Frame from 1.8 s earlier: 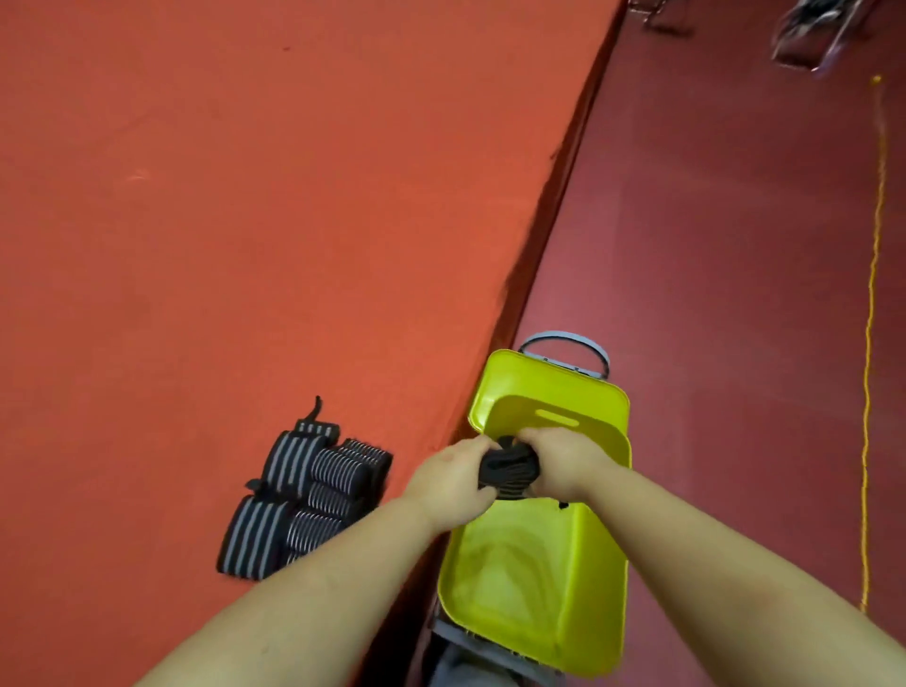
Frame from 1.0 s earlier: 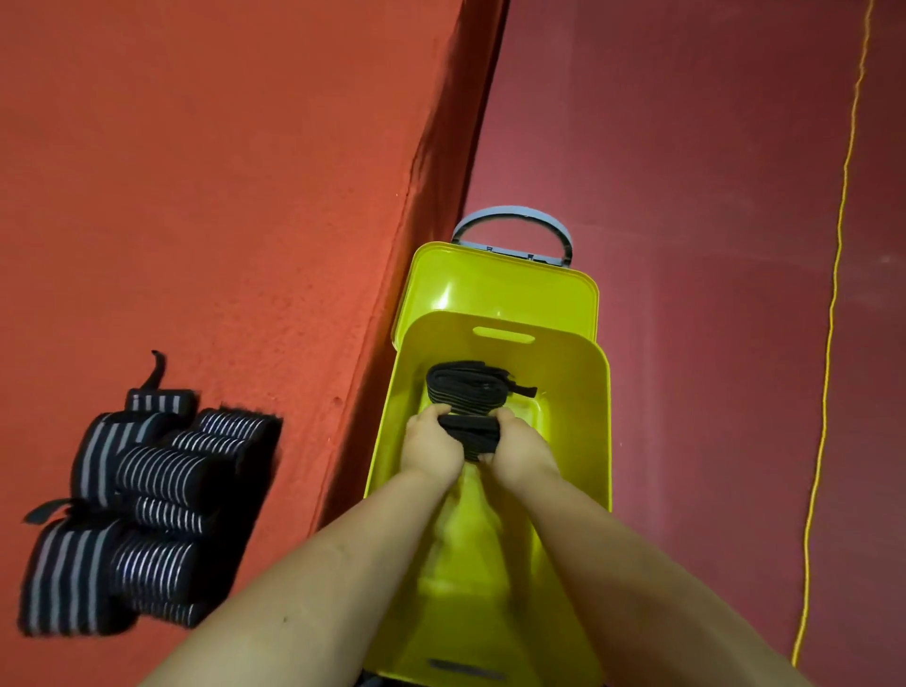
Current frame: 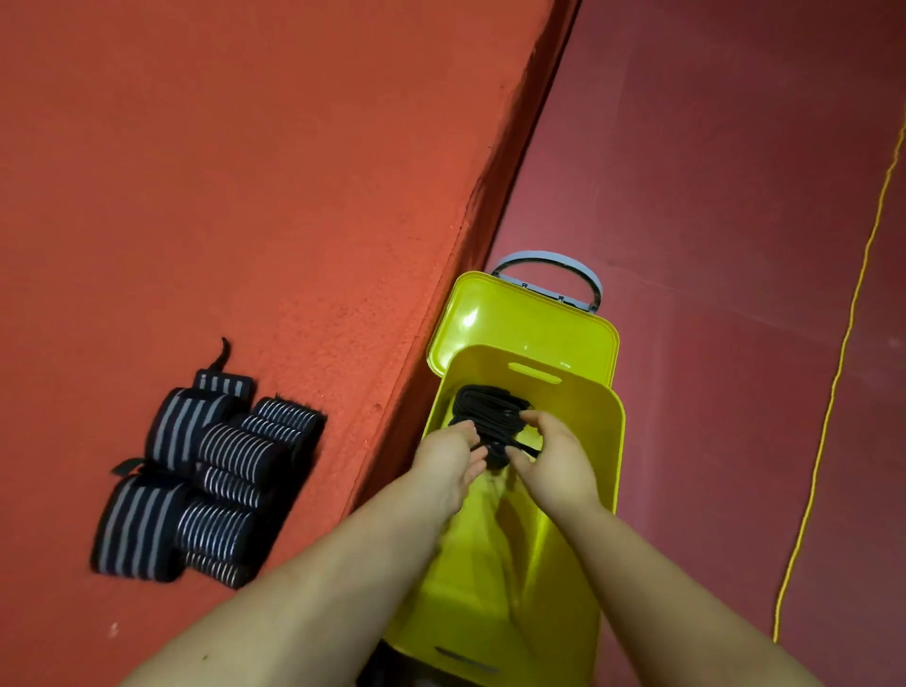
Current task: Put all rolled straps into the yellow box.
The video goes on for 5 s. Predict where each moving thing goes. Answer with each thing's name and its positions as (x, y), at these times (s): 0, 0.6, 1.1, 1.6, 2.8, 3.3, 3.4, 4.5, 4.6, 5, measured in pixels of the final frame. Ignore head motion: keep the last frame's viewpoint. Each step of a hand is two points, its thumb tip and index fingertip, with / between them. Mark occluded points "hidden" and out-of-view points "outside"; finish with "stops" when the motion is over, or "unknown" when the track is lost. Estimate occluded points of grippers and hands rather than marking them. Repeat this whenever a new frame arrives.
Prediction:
wide black strap with grey stripes: (142, 527) (142, 527) (124, 538) outside (492, 483) (484, 477) (478, 475) (467, 464) stops
left hand: (472, 435)/(476, 427) (44, 526)/(58, 508) (112, 537)/(116, 542) outside (478, 492)/(483, 460) (473, 477)/(476, 480) (471, 473)/(475, 484) (454, 464)/(455, 469) (453, 460)/(453, 467) (452, 455)/(460, 463)
right hand: (508, 446)/(519, 412) (150, 449)/(155, 424) (123, 505)/(139, 481) (34, 534)/outside (501, 500)/(508, 461) (500, 501)/(502, 464) (498, 496)/(500, 460) (504, 453)/(524, 416) (501, 448)/(507, 406) (501, 444)/(513, 412)

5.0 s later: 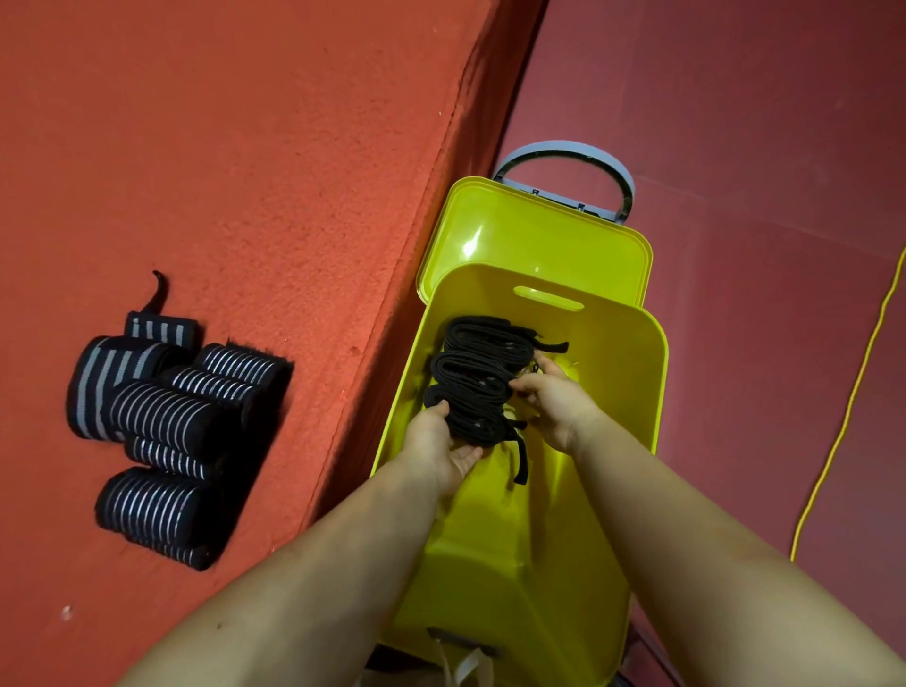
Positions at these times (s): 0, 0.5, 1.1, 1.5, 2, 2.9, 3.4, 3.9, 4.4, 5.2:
wide black strap with grey stripes: (110, 382) (110, 382) (116, 394) (80, 390) outside (495, 468) (450, 452) (450, 449) (458, 474) (458, 474)
small black pinstriped rolled strap: (167, 419) (167, 419) (167, 419) (167, 419) (167, 419) (167, 419) (167, 419) (167, 419) (167, 419) (122, 431)
left hand: (450, 405)/(462, 413) (426, 333)/(458, 323) (50, 440)/(82, 432) (71, 391)/(79, 388) outside (485, 470)/(481, 464) (436, 456)/(440, 461) (450, 453)/(448, 454) (349, 407)/(376, 393) (80, 439)/(96, 431)
right hand: (510, 390)/(524, 350) (439, 302)/(429, 265) (98, 361)/(117, 329) (81, 383)/(102, 329) (14, 325)/outside (502, 494)/(523, 443) (464, 489)/(492, 456) (458, 493)/(484, 467) (398, 363)/(405, 362) (100, 463)/(137, 428)

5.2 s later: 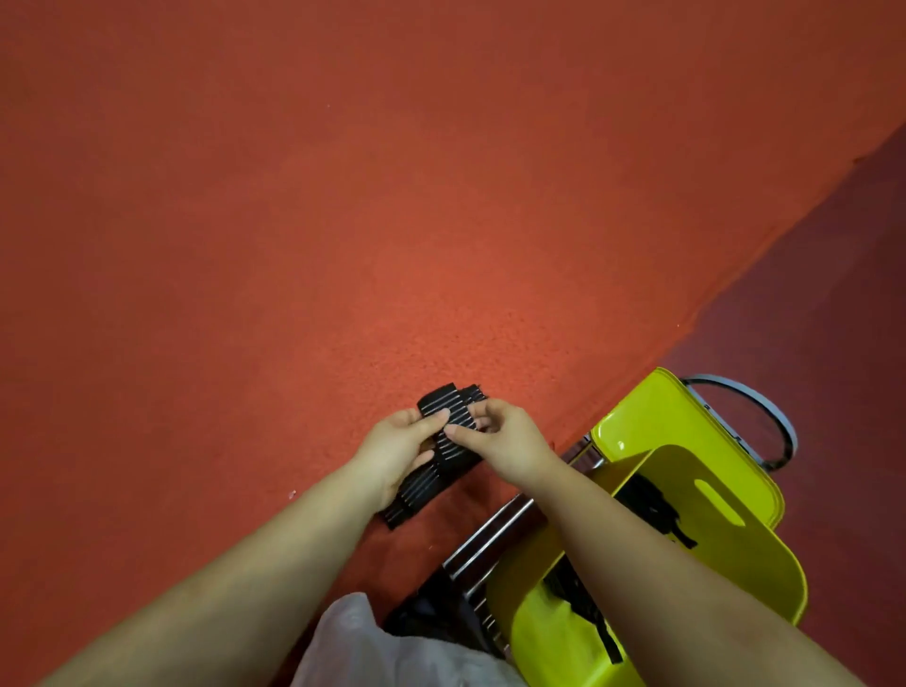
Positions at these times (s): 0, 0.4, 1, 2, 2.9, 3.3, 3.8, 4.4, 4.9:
small black pinstriped rolled strap: (446, 416) (343, 473) (345, 487) (591, 458) (701, 547) (692, 552) stops
small black pinstriped rolled strap: (419, 487) (419, 487) (387, 476) (632, 477) (670, 587) (660, 580) (660, 568) (680, 575) (688, 589)
left hand: (448, 413)/(451, 412) (351, 456)/(354, 459) (344, 460)/(373, 464) (620, 447)/(628, 444) (707, 566)/(718, 534) (697, 570)/(705, 536) (689, 548)/(703, 526) (699, 522)/(714, 527) (443, 409)/(442, 403)
right hand: (443, 431)/(456, 420) (423, 460)/(429, 440) (379, 504)/(399, 486) (621, 500)/(640, 456) (682, 604)/(694, 598) (676, 593)/(689, 589) (674, 577)/(686, 574) (699, 578)/(734, 561) (541, 435)/(538, 425)

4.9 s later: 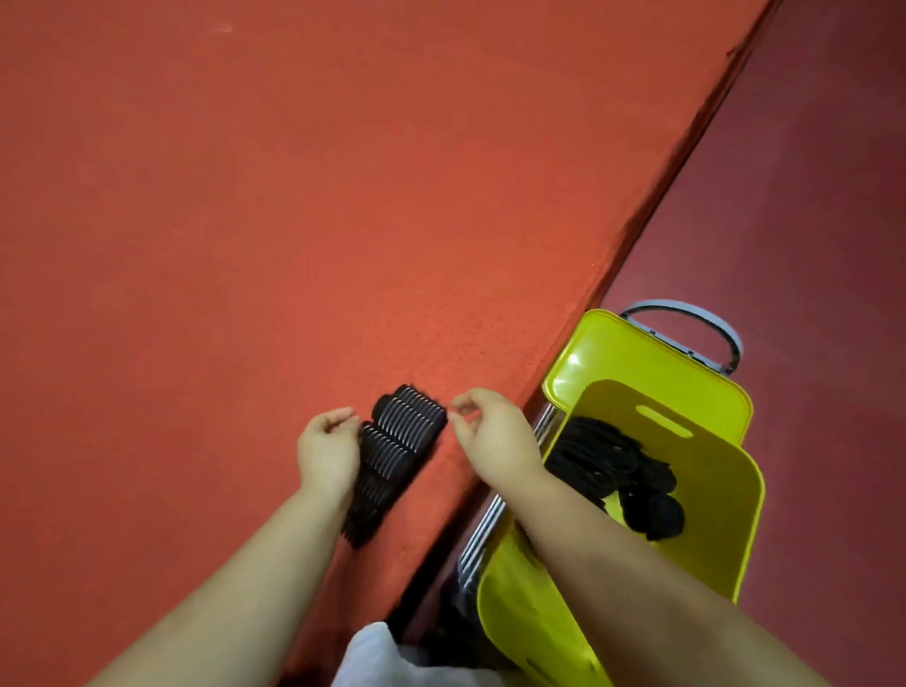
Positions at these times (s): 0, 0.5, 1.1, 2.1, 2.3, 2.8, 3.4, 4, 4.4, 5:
small black pinstriped rolled strap: (384, 452) (375, 453) (367, 435) (634, 505) (641, 505) (640, 505) stops
small black pinstriped rolled strap: (405, 422) (401, 421) (407, 404) (671, 546) (652, 543) (650, 545) (643, 533) (656, 543) stops
left hand: (356, 419)/(357, 413) (369, 438)/(369, 452) (390, 442)/(375, 419) (620, 517)/(638, 492) (642, 524)/(645, 487) (637, 517)/(641, 480) (619, 494)/(625, 469) (497, 402)/(501, 391) (332, 455)/(328, 448) (397, 436)/(375, 441)
right hand: (451, 413)/(449, 404) (383, 424)/(406, 398) (389, 432)/(399, 401) (656, 556)/(681, 537) (644, 552)/(666, 543) (641, 552)/(667, 545) (632, 539)/(671, 527) (560, 431)/(562, 409) (409, 416)/(417, 401) (393, 414)/(431, 393)

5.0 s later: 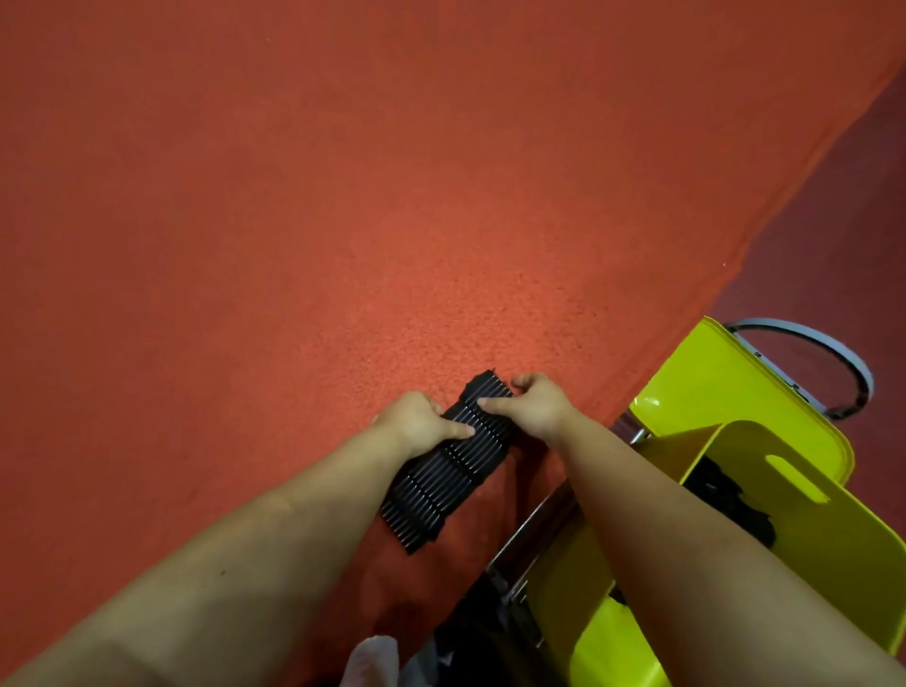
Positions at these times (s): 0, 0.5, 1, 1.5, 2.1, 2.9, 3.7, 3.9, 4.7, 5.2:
small black pinstriped rolled strap: (490, 398) (524, 392) (704, 416) (897, 606) (743, 658) (708, 631) hidden hidden hidden hidden
small black pinstriped rolled strap: (469, 438) (487, 424) (664, 394) (853, 542) (752, 623) (720, 604) hidden hidden hidden hidden
small black pinstriped rolled strap: (437, 482) (437, 482) (437, 482) (437, 482) (437, 482) (437, 482) (437, 482) (437, 482) (453, 481) (863, 480)
small black pinstriped rolled strap: (412, 520) (412, 520) (412, 520) (412, 520) (412, 520) (412, 520) (412, 520) (412, 520) (409, 508) (760, 468)
left hand: (478, 432)/(446, 429) (494, 428)/(481, 397) (636, 410)/(684, 380) (831, 571)/(855, 520) (734, 633)/(748, 598) (705, 607)/(717, 572) (431, 452)/(423, 439) (379, 495)/(359, 510) (424, 500)/(404, 482) (756, 469)/(736, 409)
right hand: (476, 404)/(513, 382) (511, 412)/(534, 382) (686, 435)/(696, 337) (860, 616)/(887, 569) outside/(753, 649) (721, 650)/(723, 632) (517, 473)/(519, 447) (452, 465)/(466, 444) (435, 500)/(445, 466) (787, 491)/(833, 450)

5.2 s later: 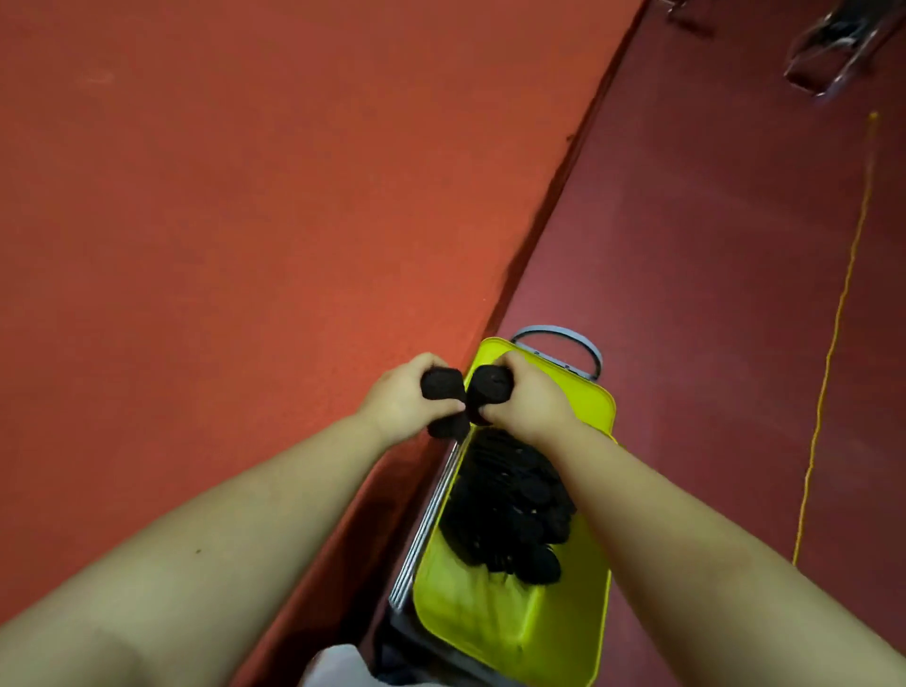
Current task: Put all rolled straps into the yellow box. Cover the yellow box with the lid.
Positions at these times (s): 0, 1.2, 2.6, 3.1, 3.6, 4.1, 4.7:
small black pinstriped rolled strap: (490, 387) (559, 570) (562, 607) hidden hidden hidden hidden
small black pinstriped rolled strap: (444, 399) (534, 567) (544, 571) hidden hidden hidden hidden
yellow plastic lid: (555, 382) (555, 382) (555, 382) (525, 392) (524, 413) (526, 426) (542, 418)
left hand: (461, 405)/(447, 377) (523, 575)/(523, 545) (558, 392)/(549, 377) (533, 328)/(518, 319) (494, 351)/(491, 345) (492, 388)/(472, 365) (496, 370)/(488, 354)
right hand: (480, 412)/(492, 380) (535, 595)/(550, 577) (597, 422)/(607, 417) (606, 362)/(617, 360) (599, 390)/(611, 393) (579, 422)/(593, 420) (610, 418)/(623, 417)

